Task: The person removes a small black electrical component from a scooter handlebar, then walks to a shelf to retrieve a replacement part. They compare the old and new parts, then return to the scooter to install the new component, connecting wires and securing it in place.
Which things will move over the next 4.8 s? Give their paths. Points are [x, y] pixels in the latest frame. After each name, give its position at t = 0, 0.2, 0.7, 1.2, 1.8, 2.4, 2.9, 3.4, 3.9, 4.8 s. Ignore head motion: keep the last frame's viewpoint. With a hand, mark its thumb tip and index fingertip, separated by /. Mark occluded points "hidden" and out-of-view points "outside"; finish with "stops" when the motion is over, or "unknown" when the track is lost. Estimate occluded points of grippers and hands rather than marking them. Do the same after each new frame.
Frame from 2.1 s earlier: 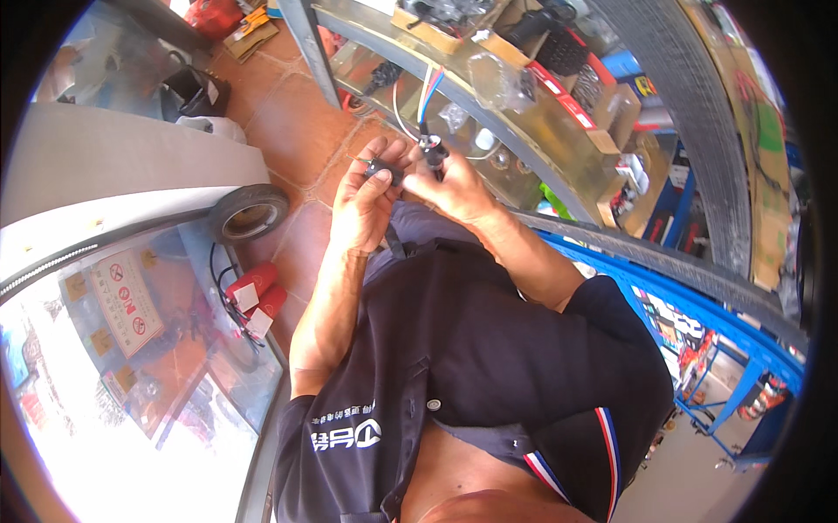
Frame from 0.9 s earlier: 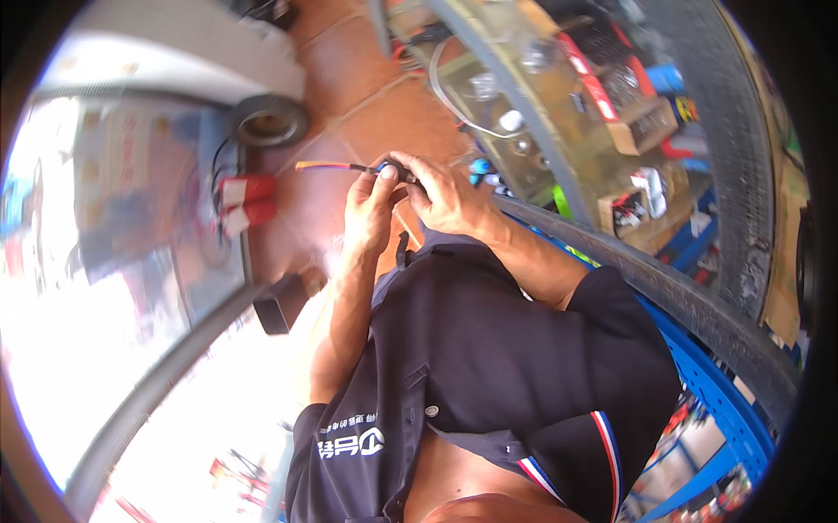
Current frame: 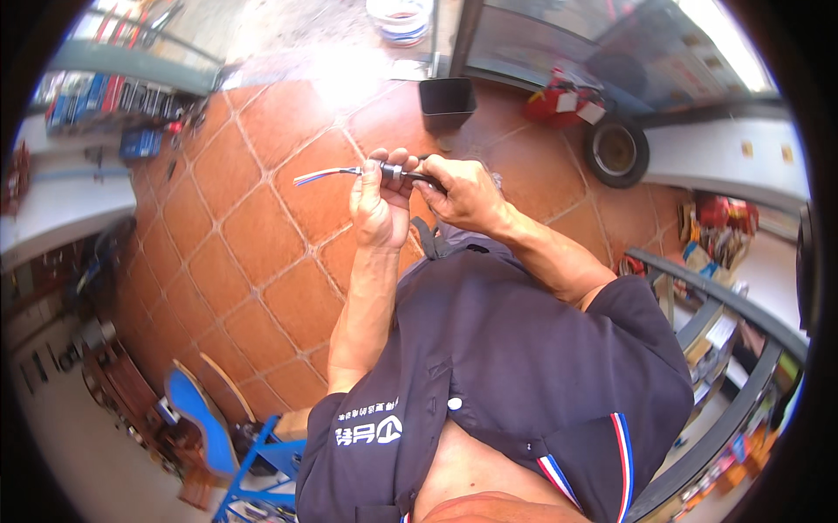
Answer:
black ignition switch with colored wires: [388, 171] [328, 143] [230, 62] [191, 5] outside outside outside hidden hidden hidden
black-headed keys: [427, 180] [369, 142] [256, 55] [209, 2] outside outside outside hidden hidden hidden
left hand: [364, 167]/[381, 154] [310, 143]/[322, 127] [232, 55]/[222, 46] [181, 5]/outside outside outside outside unknown
right hand: [418, 187]/[426, 175] [357, 146]/[361, 138] [254, 51]/[256, 64] [205, 4]/[206, 11] outside outside outside unknown

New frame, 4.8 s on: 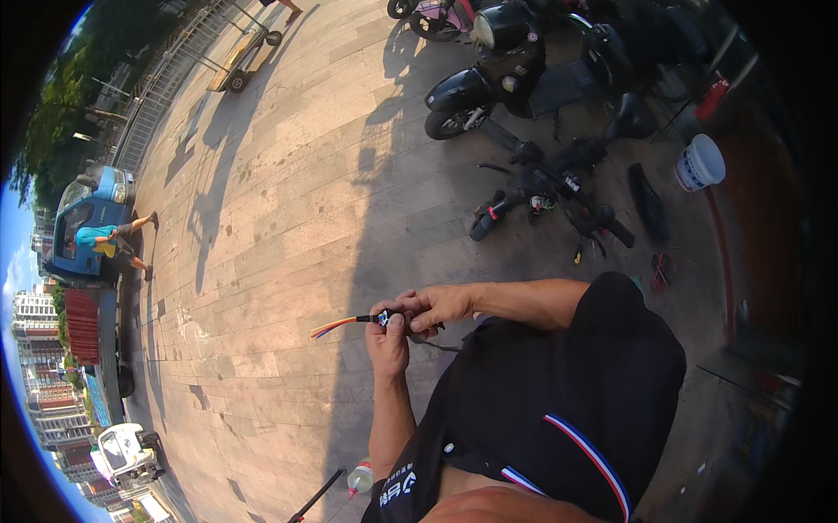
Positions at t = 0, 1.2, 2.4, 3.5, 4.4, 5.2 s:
black ignition switch with colored wires: [390, 318] [427, 97] [467, 128] [477, 109] [477, 89] [465, 98]
black-headed keys: [415, 326] [424, 114] [452, 136] [462, 116] [460, 97] [450, 109]
left hand: [396, 317]/[398, 305] [434, 85]/[436, 93] [487, 130]/[480, 135] [495, 117]/[487, 117] [499, 86]/[485, 94] [487, 94]/[477, 103]
right hand: [413, 327]/[408, 330] [417, 110]/[423, 114] [448, 130]/[452, 138] [459, 109]/[462, 121] [445, 98]/[454, 106] [447, 98]/[444, 103]

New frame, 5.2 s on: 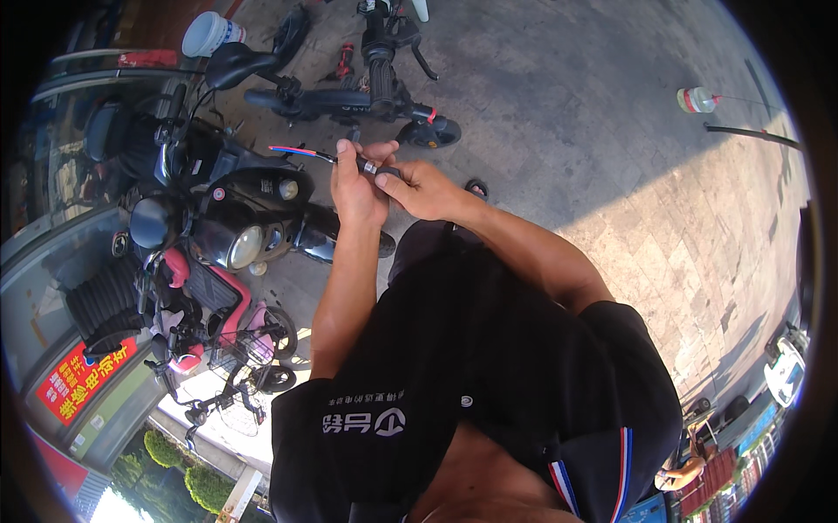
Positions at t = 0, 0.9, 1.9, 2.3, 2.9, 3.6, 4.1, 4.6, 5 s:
black ignition switch with colored wires: [363, 165] [374, 174] [408, 200] [392, 169] [388, 115] [376, 80] [386, 93] [373, 58] [378, 53]
black-headed keys: [389, 173] [404, 186] [456, 183] [455, 175] [434, 109] [428, 77] [429, 90] [414, 57] [417, 55]
left hand: [339, 143]/[358, 148] [358, 153]/[373, 161] [417, 188]/[419, 193] [396, 159]/[402, 160] [392, 129]/[387, 107] [370, 89]/[365, 67] [381, 102]/[375, 82] [359, 66]/[352, 53] [360, 60]/[350, 43]
right hand: [379, 182]/[383, 192] [395, 195]/[391, 182] [448, 185]/[442, 189] [448, 176]/[437, 178] [417, 109]/[409, 107] [408, 76]/[404, 64] [407, 91]/[406, 83] [389, 59]/[388, 51] [392, 55]/[391, 45]

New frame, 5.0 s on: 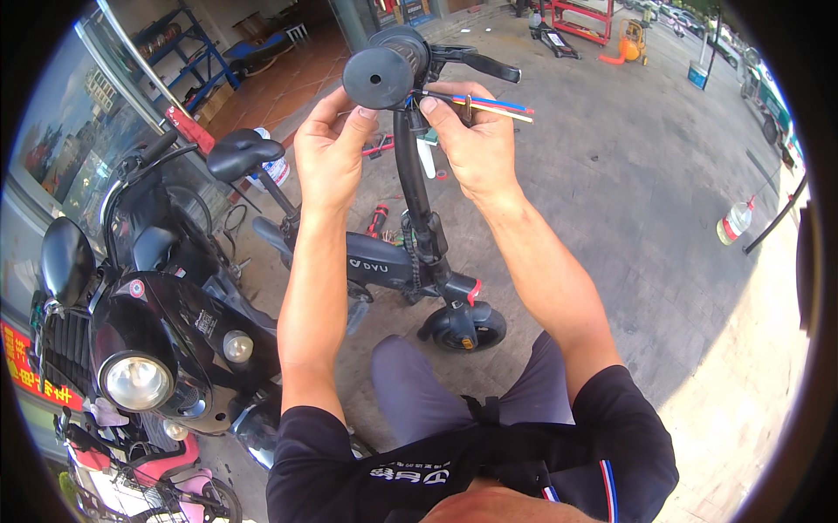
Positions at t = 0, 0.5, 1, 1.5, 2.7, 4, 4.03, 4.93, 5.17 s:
black ignition switch with colored wires: [403, 102] [384, 111] [463, 386] [636, 204] [466, 13] [253, 21] [250, 22] [186, 64] [178, 79]
black-headed keys: [467, 112] [469, 125] [534, 350] [673, 179] [544, 7] [303, 24] [296, 24] [192, 60] [183, 75]
left hand: [372, 107]/[363, 84] [373, 122]/[363, 94] [476, 407]/[470, 382] [662, 210]/[655, 223] [473, 11]/[473, 15] [247, 24]/[250, 23] [243, 25]/[247, 24] [184, 63]/[187, 64] [177, 77]/[179, 79]
right hand: [425, 102]/[427, 90] [422, 117]/[427, 98] [497, 366]/[487, 356] [673, 172]/[659, 187] [541, 5]/[537, 7] [301, 24]/[300, 27] [294, 24]/[292, 27] [190, 62]/[189, 63] [181, 76]/[181, 78]

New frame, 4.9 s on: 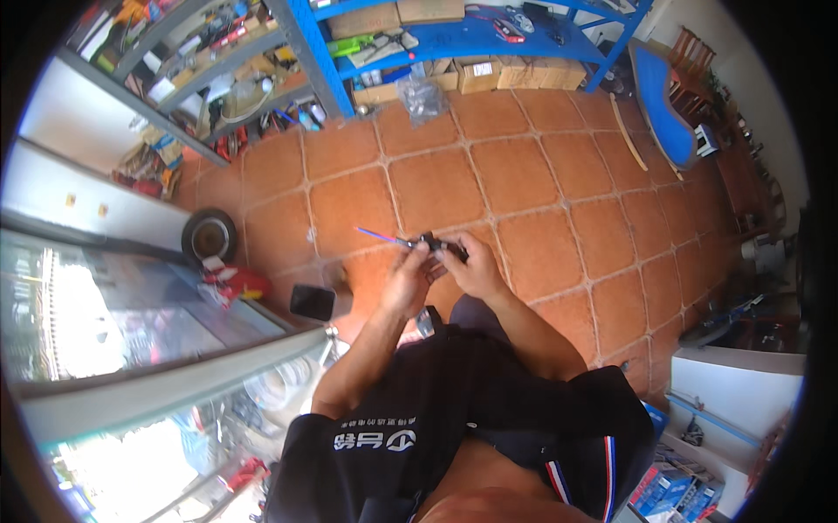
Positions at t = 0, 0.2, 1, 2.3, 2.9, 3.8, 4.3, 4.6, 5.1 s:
black ignition switch with colored wires: [424, 245] [400, 181] [271, 118] [190, 118] [169, 114] [176, 118] stops
black-headed keys: [454, 250] [426, 184] [322, 78] [214, 62] [218, 67] hidden hidden hidden hidden
clear plastic bag of parts: hidden hidden [203, 35] [192, 52] [205, 63] [218, 70] [215, 69] [223, 63] [213, 61]
left hand: [417, 245]/[430, 239] [399, 177]/[406, 173] [265, 117]/[271, 115] [185, 119]/[189, 118] [165, 114]/[170, 113] [171, 118]/[176, 117] stops
right hand: [439, 254]/[439, 243] [413, 185]/[412, 181] [312, 81]/[312, 84] [210, 67]/[211, 63] [215, 70]/[217, 62] [240, 52]/[245, 45] [211, 74]/[210, 70] [219, 69]/[223, 64] [216, 67]/[217, 62]

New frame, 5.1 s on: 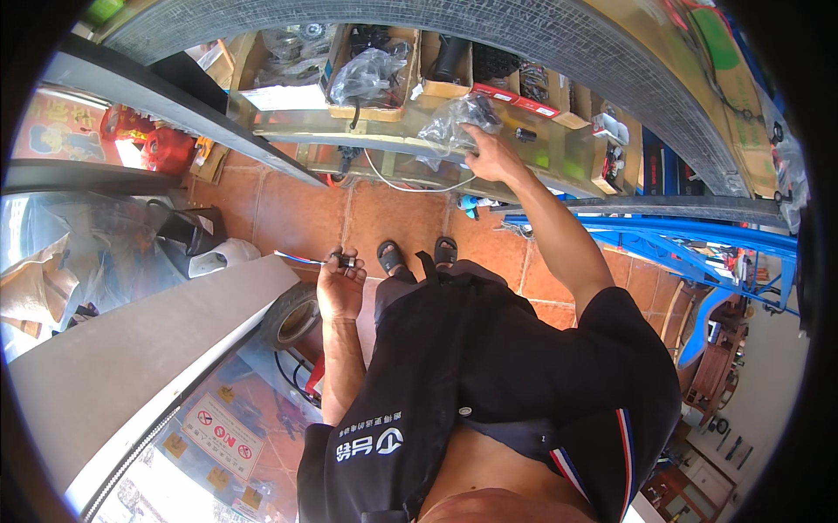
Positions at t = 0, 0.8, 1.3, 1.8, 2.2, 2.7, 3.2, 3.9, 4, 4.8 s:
black ignition switch with colored wires: [344, 260] [436, 256] [582, 346] [628, 341] [670, 321] [678, 302] [677, 321] [694, 332] [697, 332] [681, 422]
clear plastic bag of parts: [461, 122] [482, 127] [482, 127] hidden hidden hidden hidden hidden hidden hidden
small black plastic cap: hidden hidden hidden [696, 263] [696, 263] [696, 263] [700, 267] [706, 252] [705, 258] [645, 395]
left hand: [333, 259]/[339, 248] [440, 248]/[447, 245] [584, 342]/[589, 340] [630, 340]/[630, 342] [672, 322]/[671, 323] [681, 301]/[679, 296] [680, 317]/[678, 311] [696, 330]/[694, 323] [699, 330]/[698, 323] [684, 423]/[678, 423]
right hand: [468, 156]/[466, 126] [497, 262]/[498, 252] [585, 360]/[585, 350] [615, 370]/[615, 364] [660, 356]/[659, 351] [689, 316]/[687, 314] [722, 284]/[720, 282] [730, 275]/[728, 271] [733, 285]/[730, 281] [686, 417]/[680, 420]

